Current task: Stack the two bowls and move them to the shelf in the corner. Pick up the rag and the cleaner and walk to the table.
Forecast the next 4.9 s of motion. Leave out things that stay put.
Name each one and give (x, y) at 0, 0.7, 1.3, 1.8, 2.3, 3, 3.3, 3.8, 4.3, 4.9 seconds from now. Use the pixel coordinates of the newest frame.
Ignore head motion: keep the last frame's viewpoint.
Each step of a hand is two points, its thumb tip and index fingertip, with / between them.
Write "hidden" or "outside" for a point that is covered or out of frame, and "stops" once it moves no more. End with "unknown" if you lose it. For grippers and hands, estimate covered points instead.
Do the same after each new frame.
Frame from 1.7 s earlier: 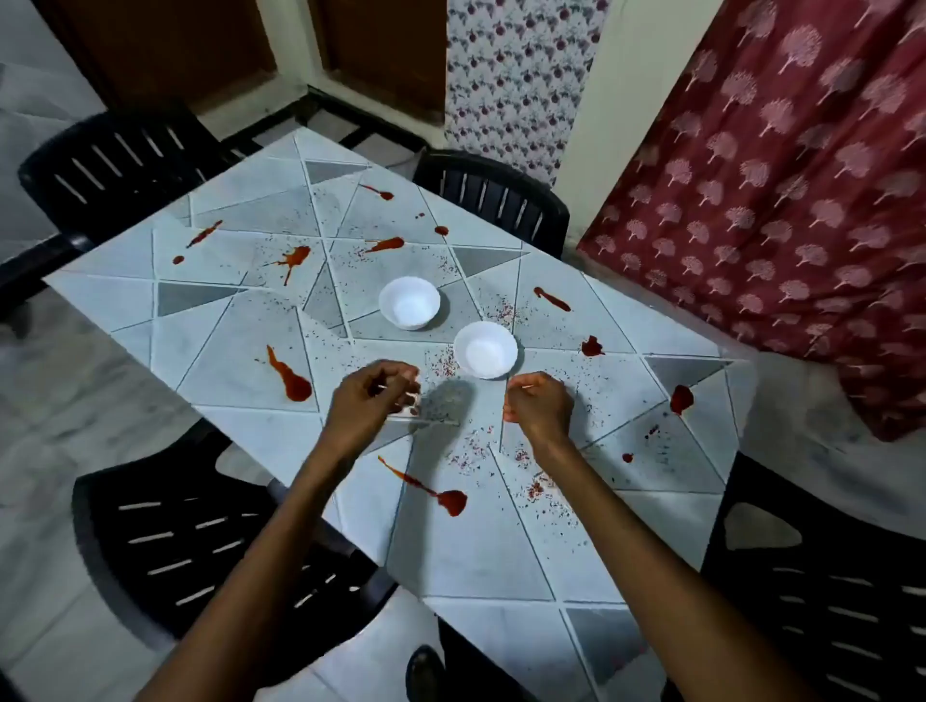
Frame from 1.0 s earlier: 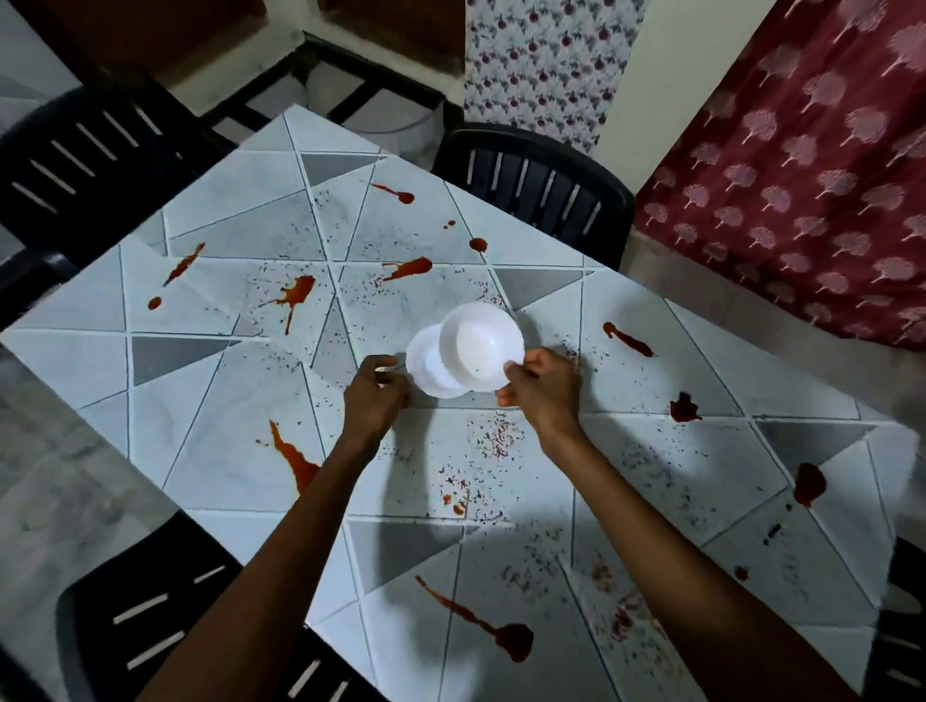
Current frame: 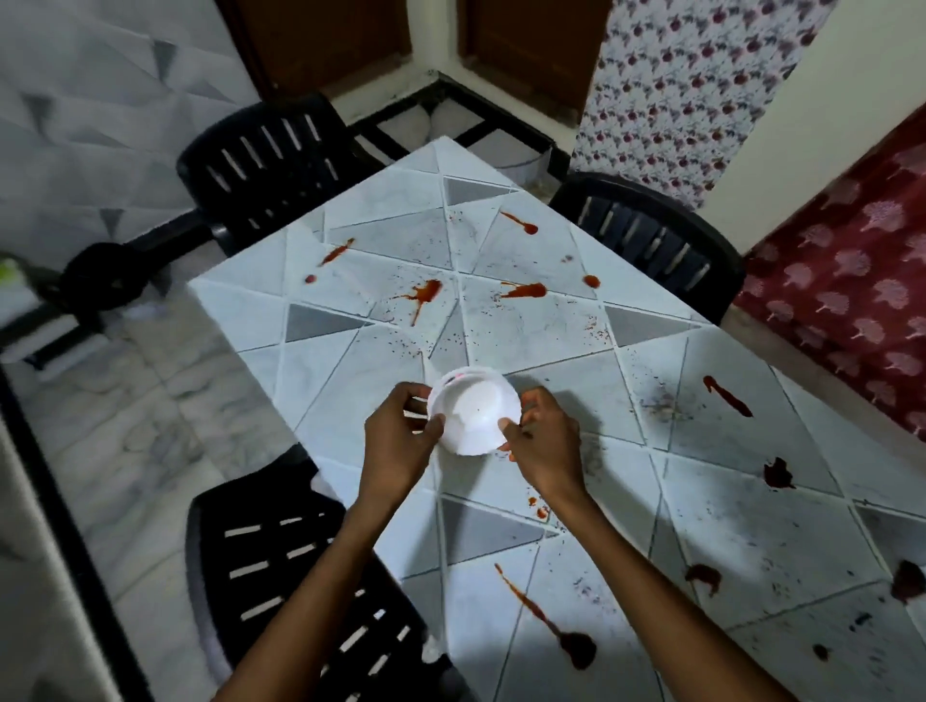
small white bowl: (475, 412) outside outside outside outside outside outside outside outside outside
small white bowl: (470, 404) outside outside hidden hidden hidden hidden hidden hidden hidden
green spray bottle with pink nozzle: (7, 271) (7, 271) (7, 271) (7, 271) (7, 271) (7, 271) (7, 271) (7, 271) outside outside
left hand: (439, 418)/(433, 401) outside outside outside outside outside outside outside outside outside
right hand: (502, 423)/(511, 409) outside outside outside outside outside outside outside outside outside

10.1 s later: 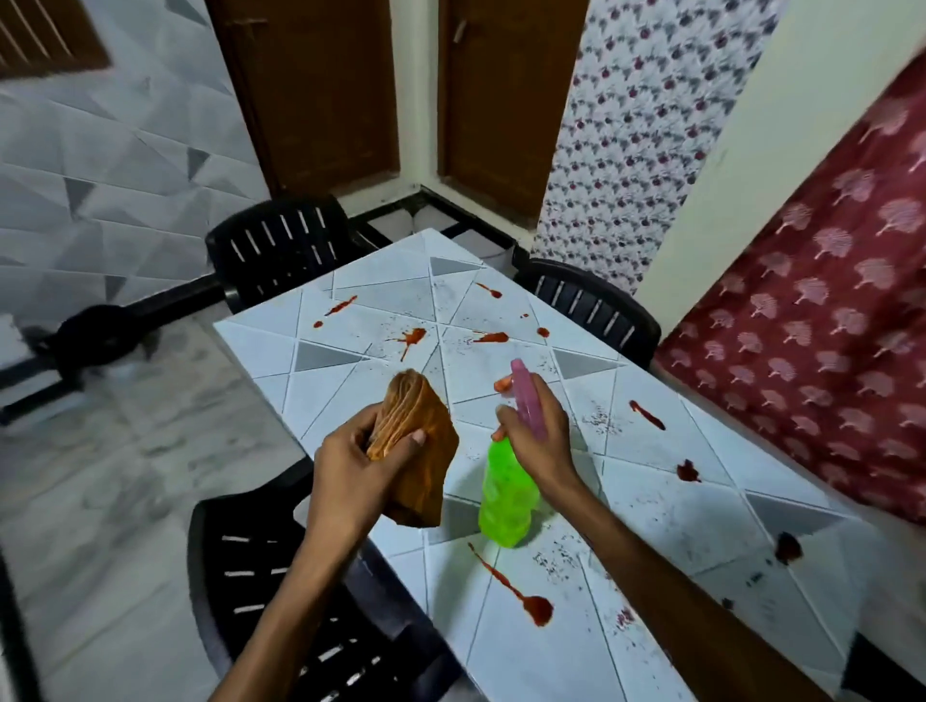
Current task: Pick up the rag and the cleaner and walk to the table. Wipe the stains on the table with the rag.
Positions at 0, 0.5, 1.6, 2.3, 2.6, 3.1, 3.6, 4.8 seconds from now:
folded orange rag: (415, 449) (357, 384) (582, 497) (828, 634) (828, 630) (871, 656) (721, 566) (765, 498)
green spray bottle with pink nozzle: (509, 481) (429, 357) (452, 366) stops
left hand: (422, 436)/(416, 416) (363, 375)/(357, 361) (579, 470)/(568, 458) (816, 614)/(782, 605) (807, 617)/(777, 595) (668, 520)/(646, 481) (644, 519)/(642, 466) (608, 461)/(622, 459)
right hand: (504, 412)/(504, 375) (411, 292)/(423, 281) (592, 496)/(573, 485) (889, 658)/(833, 623) (863, 651)/(850, 624) (864, 646)/(893, 653) (720, 561)/(737, 548) (760, 501)/(752, 483)

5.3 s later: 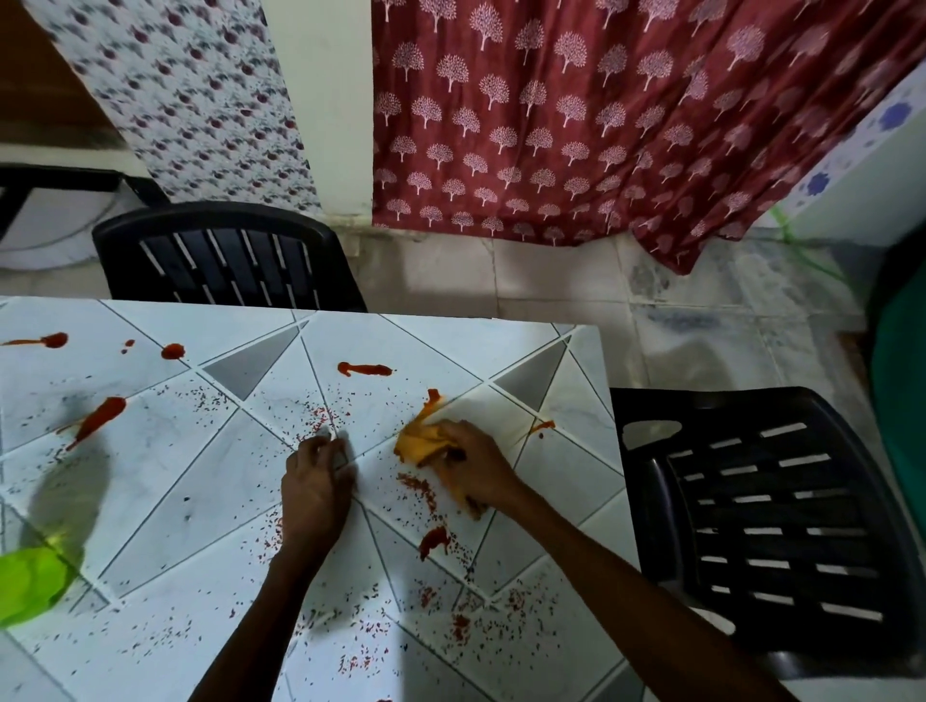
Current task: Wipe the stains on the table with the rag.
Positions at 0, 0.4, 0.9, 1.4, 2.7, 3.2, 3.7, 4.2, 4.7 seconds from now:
folded orange rag: (431, 454) (524, 344) (357, 483) (523, 475) (601, 583) (406, 579) (456, 589) (510, 550) (445, 664)
left hand: (350, 467)/(334, 447) (334, 473)/(344, 455) (297, 511)/(307, 481) (371, 517)/(348, 480) (343, 612)/(322, 565) (322, 627)/(303, 580) (326, 626)/(309, 581) (321, 655)/(299, 606) outside/(285, 672)
right hand: (440, 460)/(433, 435) (517, 320)/(524, 310) (368, 488)/(355, 488) (528, 455)/(522, 429) (603, 566)/(600, 527) (403, 580)/(397, 542) (465, 565)/(457, 527) (499, 535)/(491, 509) (442, 648)/(435, 604)

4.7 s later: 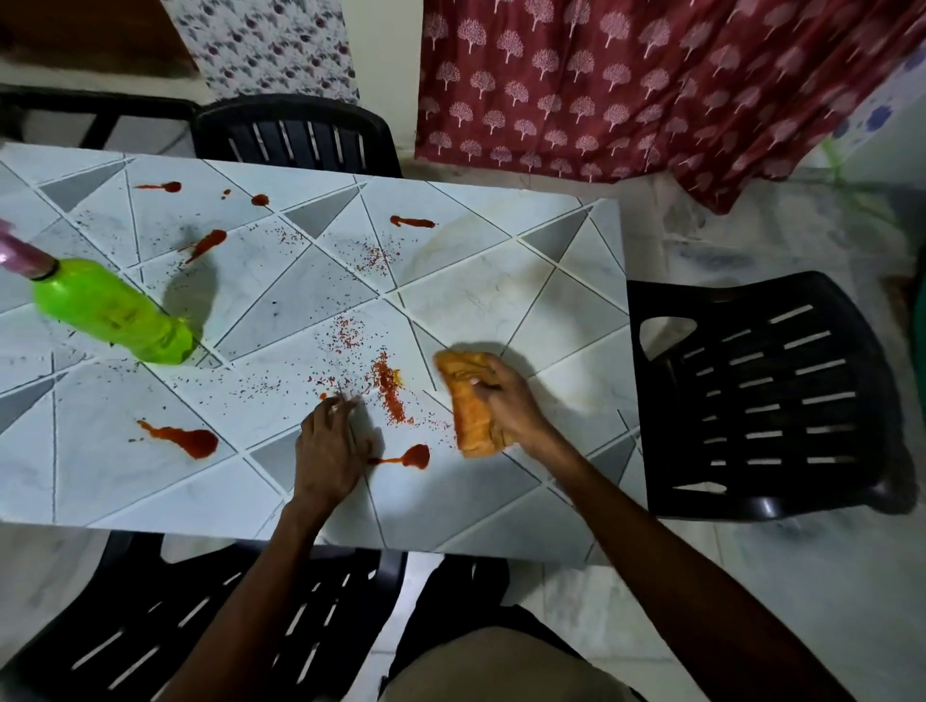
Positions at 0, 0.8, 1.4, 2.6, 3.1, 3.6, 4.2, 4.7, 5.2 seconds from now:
folded orange rag: (470, 401) (439, 421) (406, 438) (375, 462) (461, 507) (285, 390) (422, 387) (288, 344) (452, 409)
left hand: (374, 432)/(350, 411) (334, 466)/(320, 449) (294, 498)/(284, 466) (320, 511)/(306, 457) (296, 508)/(292, 455) (238, 451)/(230, 405) (256, 376)/(245, 354) (244, 365)/(242, 349) (256, 368)/(245, 348)
right hand: (468, 386)/(464, 362) (437, 410)/(422, 389) (407, 429)/(416, 398) (373, 447)/(379, 422) (465, 485)/(477, 466) (280, 366)/(309, 349) (419, 360)/(428, 352) (282, 320)/(293, 306) (447, 388)/(463, 372)

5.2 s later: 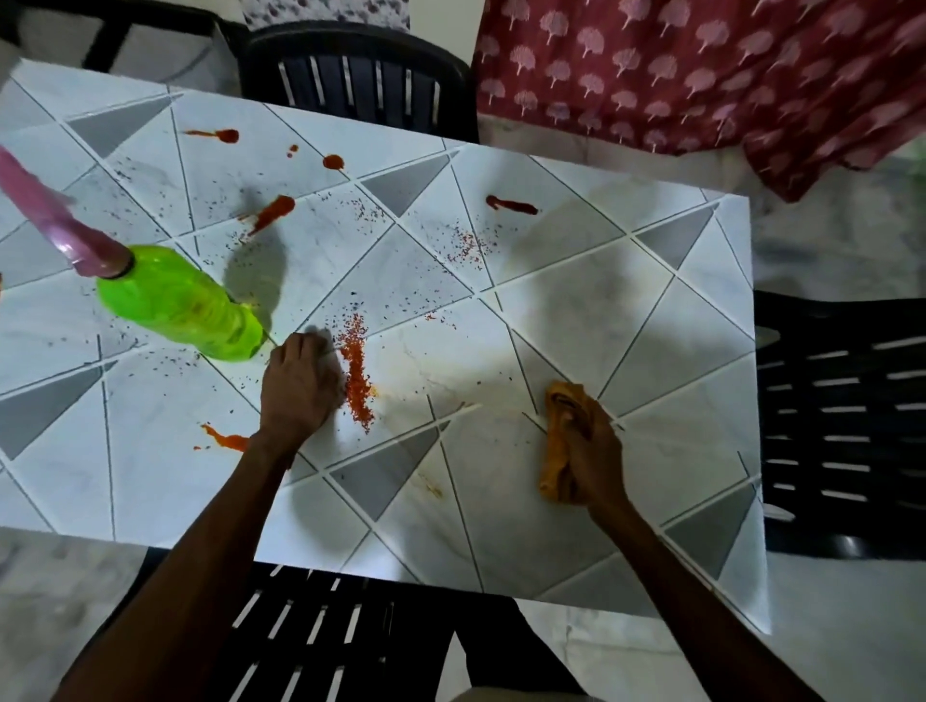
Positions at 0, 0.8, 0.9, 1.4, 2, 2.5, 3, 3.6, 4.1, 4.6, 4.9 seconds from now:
folded orange rag: (561, 441) (566, 382) (597, 392) (381, 313) (553, 268) (433, 263) (435, 245) (400, 203) (408, 259) (416, 160) (348, 237)
left hand: (336, 373)/(319, 346) (333, 364)/(317, 346) (333, 361)/(315, 347) (308, 373)/(311, 348) (330, 324)/(312, 291) (330, 319)/(317, 292) (319, 318)/(324, 288) (320, 318)/(317, 277) (311, 315)/(321, 288) (311, 313)/(313, 266) (320, 317)/(322, 293)
right hand: (560, 419)/(573, 398) (567, 353)/(575, 336) (599, 365)/(616, 350) (375, 281)/(376, 272) (559, 238)/(565, 226) (414, 232)/(414, 231) (429, 216)/(424, 201) (379, 189)/(379, 192) (383, 234)/(382, 227) (401, 133)/(405, 126) (332, 223)/(335, 212)

